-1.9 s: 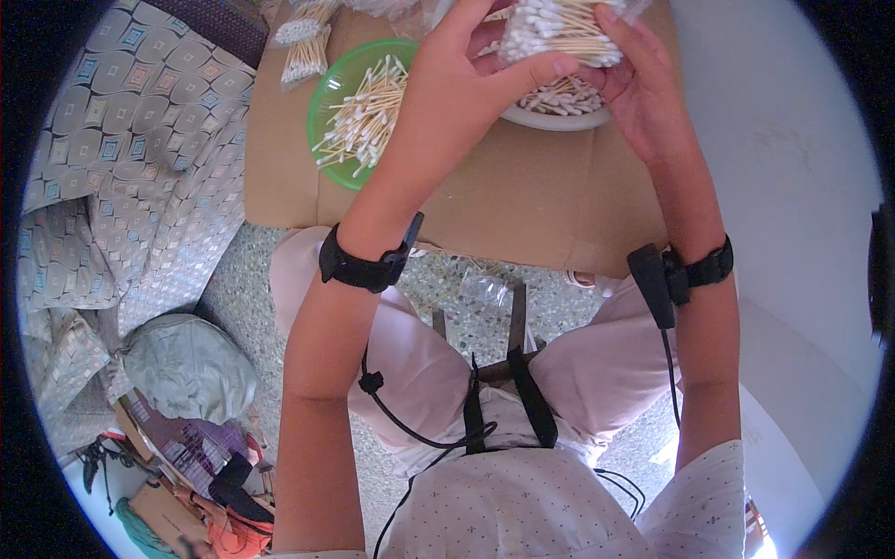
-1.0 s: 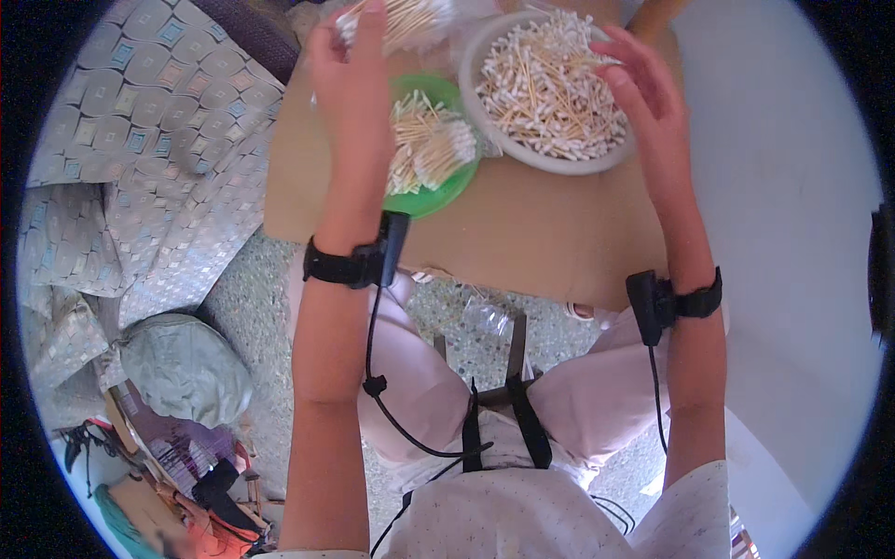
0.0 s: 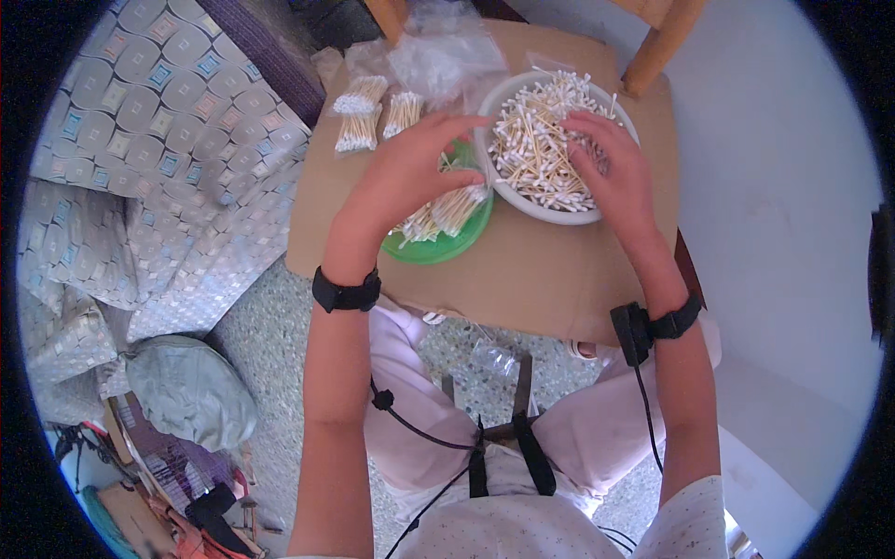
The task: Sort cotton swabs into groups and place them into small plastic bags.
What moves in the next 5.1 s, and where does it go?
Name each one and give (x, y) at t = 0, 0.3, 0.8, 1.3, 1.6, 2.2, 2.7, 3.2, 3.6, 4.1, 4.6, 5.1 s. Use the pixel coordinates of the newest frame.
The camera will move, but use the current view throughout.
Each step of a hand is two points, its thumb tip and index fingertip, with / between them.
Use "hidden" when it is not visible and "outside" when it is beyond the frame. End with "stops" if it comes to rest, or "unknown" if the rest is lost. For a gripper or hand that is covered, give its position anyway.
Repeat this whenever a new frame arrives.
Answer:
small plastic bag of cotton swabs: (459, 205) (459, 205) (459, 205) (459, 205) (459, 205) (459, 205) (459, 205) (459, 205) (478, 188) (521, 197) (537, 221) (545, 221)
single cotton swab: hidden hidden (564, 148) (556, 152) (533, 129) (549, 128) (549, 140) (535, 152) (531, 159) (573, 139) (569, 146) (574, 139)
left hand: (478, 184)/(488, 125) (478, 176)/(493, 125) (529, 167)/(528, 137) (528, 178)/(532, 162) (510, 137)/(503, 123) (521, 139)/(519, 126) (530, 154)/(519, 141) (488, 178)/(490, 149) (494, 152)/(487, 143) (512, 149)/(505, 142) (535, 164)/(524, 166) (549, 168)/(535, 164)
right hand: (574, 149)/(571, 127) (569, 152)/(567, 136) (588, 133)/(577, 125) (576, 138)/(565, 128) (557, 151)/(554, 139) (572, 139)/(563, 124) (580, 141)/(569, 125) (561, 149)/(550, 134) (555, 154)/(541, 141) (597, 122)/(582, 108) (595, 119)/(584, 104) (599, 116)/(586, 102)

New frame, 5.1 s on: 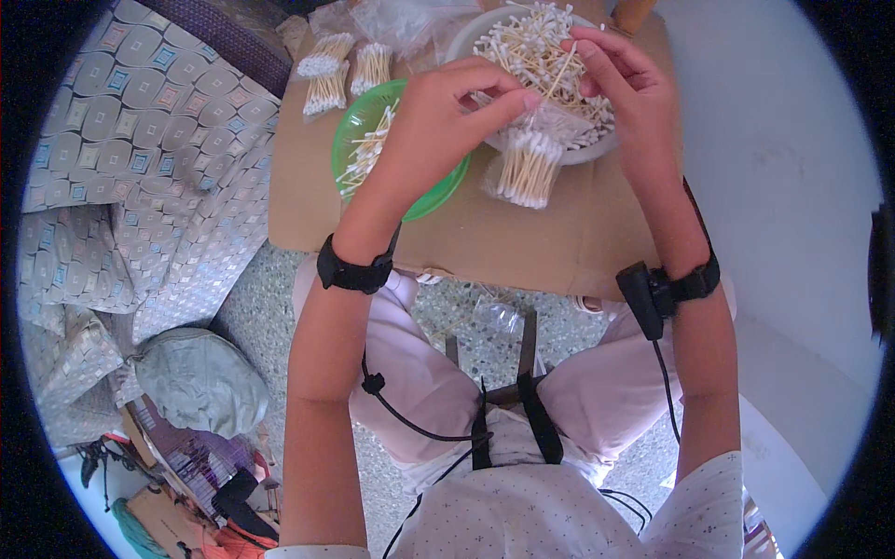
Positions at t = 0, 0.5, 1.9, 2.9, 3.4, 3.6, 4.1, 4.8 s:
small plastic bag of cotton swabs: (530, 162) (532, 161) (525, 161) (524, 155) (521, 155) (521, 155) (519, 147) (514, 94)
single cotton swab: (559, 74) (553, 80) (527, 109) (549, 84) (532, 113) (532, 116) hidden hidden
left hand: (532, 105)/(517, 103) (528, 101)/(514, 107) (527, 89)/(509, 97) (525, 85)/(508, 94) (526, 87)/(511, 90) (526, 87)/(511, 89) (515, 76)/(504, 83) (430, 28)/(450, 33)
right hand: (586, 48)/(570, 34) (571, 58)/(554, 46) (548, 77)/(531, 68) (571, 56)/(557, 51) (545, 80)/(529, 77) (550, 75)/(528, 80) (546, 88)/(525, 95) (513, 142)/(502, 94)

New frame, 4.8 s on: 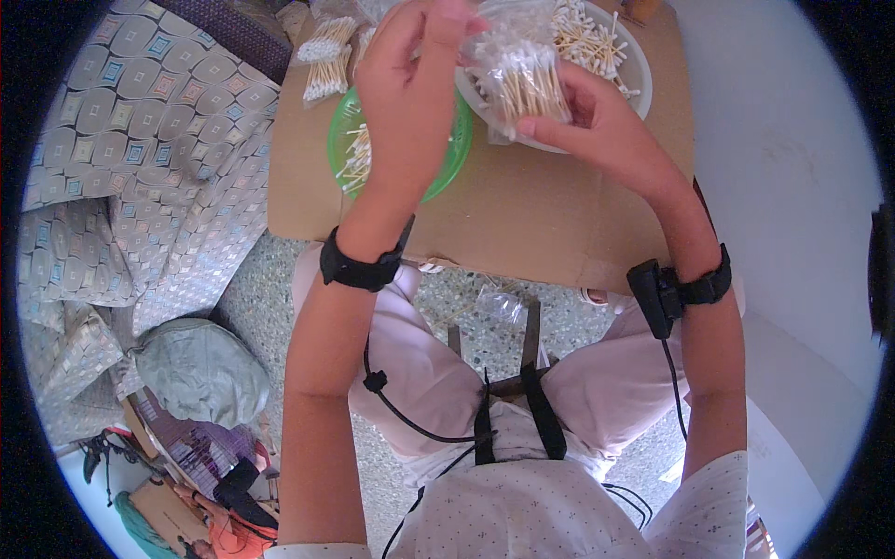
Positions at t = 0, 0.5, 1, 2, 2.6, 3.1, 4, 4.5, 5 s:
small plastic bag of cotton swabs: (529, 78) (533, 74) (537, 74) (545, 67) (523, 53) (530, 68) (551, 39) stops
left hand: (439, 10)/(460, 15) (433, 37)/(460, 27) (452, 49)/(472, 46) (526, 62)/(521, 33) (507, 41)/outside (497, 45)/(500, 33) (554, 63)/(529, 10) (535, 67)/(518, 20) (533, 62)/(518, 25)
right hand: (523, 129)/(512, 79) (527, 109)/(518, 65) (527, 107)/(513, 75) (525, 105)/(511, 84) (538, 78)/(530, 45) (542, 76)/(531, 35) (614, 26)/(581, 17) (654, 42)/(637, 32) (612, 49)/(597, 28)

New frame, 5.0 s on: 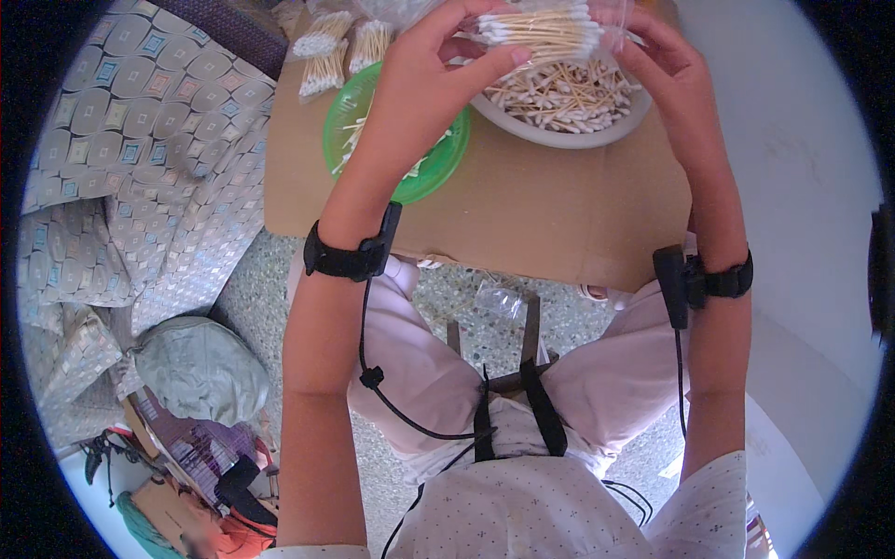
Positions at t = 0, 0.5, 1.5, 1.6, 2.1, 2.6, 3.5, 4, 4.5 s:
small plastic bag of cotton swabs: (543, 32) (541, 33) (531, 31) (532, 29) (542, 33) (541, 33) (536, 29) (532, 26) (512, 16)
left hand: (531, 56)/(516, 18) (530, 60)/(516, 25) (526, 55)/(511, 24) (525, 54)/(511, 21) (534, 60)/(513, 26) (540, 60)/(521, 21) (535, 56)/(517, 19) (533, 51)/(516, 17) (519, 41)/(494, 10)
right hand: (612, 42)/(597, 22) (605, 44)/(599, 28) (603, 43)/(593, 30) (604, 42)/(595, 30) (654, 19)/(600, 17) (653, 15)/(588, 2) (649, 19)/(596, 2) (633, 17)/(577, 9) (641, 26)/(581, 17)

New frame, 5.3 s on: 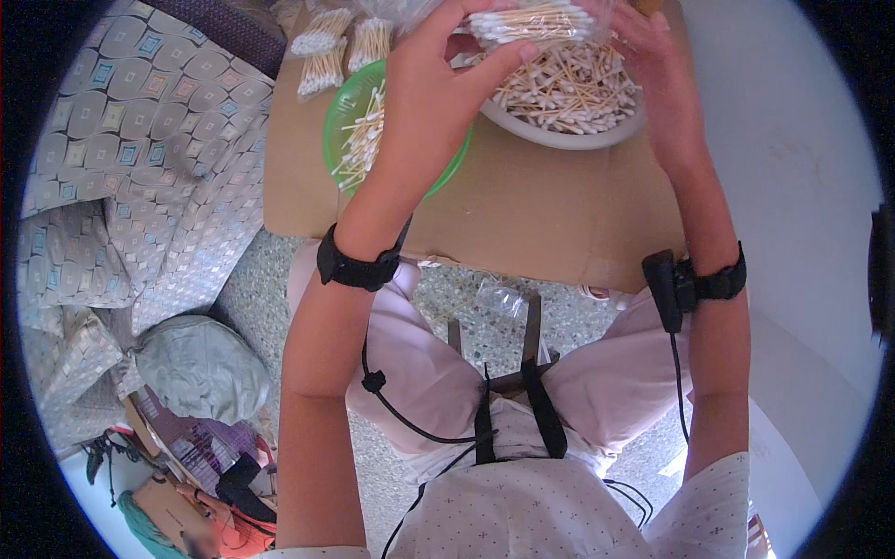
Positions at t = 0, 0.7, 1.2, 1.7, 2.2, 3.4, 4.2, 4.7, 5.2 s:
small plastic bag of cotton swabs: (531, 22) (528, 42) (525, 79) (418, 76) (465, 118) (465, 118) (465, 118) (465, 118) (478, 108)
single cotton swab: hidden hidden hidden hidden hidden (528, 50) (555, 39) (536, 66) (516, 88)
left hand: (533, 50)/(515, 18) (517, 70)/(507, 30) (564, 101)/(541, 24) (426, 81)/(429, 30) (416, 117)/(420, 47) (498, 51)/(491, 38) (510, 55)/(511, 39) (481, 106)/(489, 69) (494, 72)/(497, 52)
right hand: (657, 17)/outside (633, 23)/(578, 14) (602, 57)/(551, 47) (559, 83)/(550, 47) (576, 51)/(572, 38) (554, 63)/(547, 51) (584, 47)/(576, 31) (565, 64)/(560, 43) (541, 97)/(542, 78)

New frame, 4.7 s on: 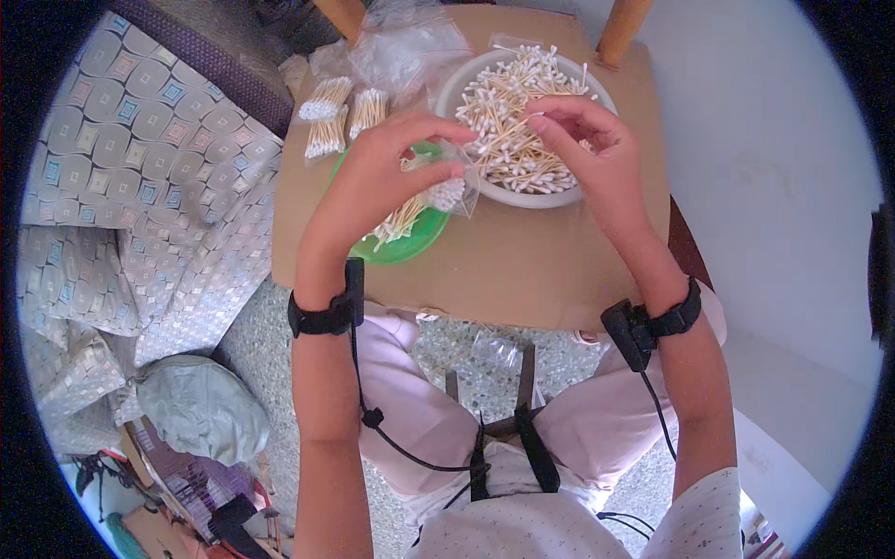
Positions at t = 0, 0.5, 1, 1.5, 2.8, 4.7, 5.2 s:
small plastic bag of cotton swabs: (446, 191) (455, 179) (451, 179) (456, 175) (456, 175) (438, 181) (438, 181)
single cotton swab: (509, 131) (490, 155) (488, 165) (482, 164) (492, 151) hidden hidden
left hand: (461, 172)/(468, 137) (472, 141)/(475, 121) (469, 132)/(470, 117) (469, 131)/(472, 118) (465, 120)/(466, 116) (207, 412)/(202, 408) (409, 484)/(427, 490)
right hand: (534, 127)/(529, 108) (512, 161)/(513, 144) (512, 166)/(509, 151) (501, 168)/(500, 154) (511, 153)/(507, 135) (517, 151)/(522, 80) (515, 147)/(526, 78)

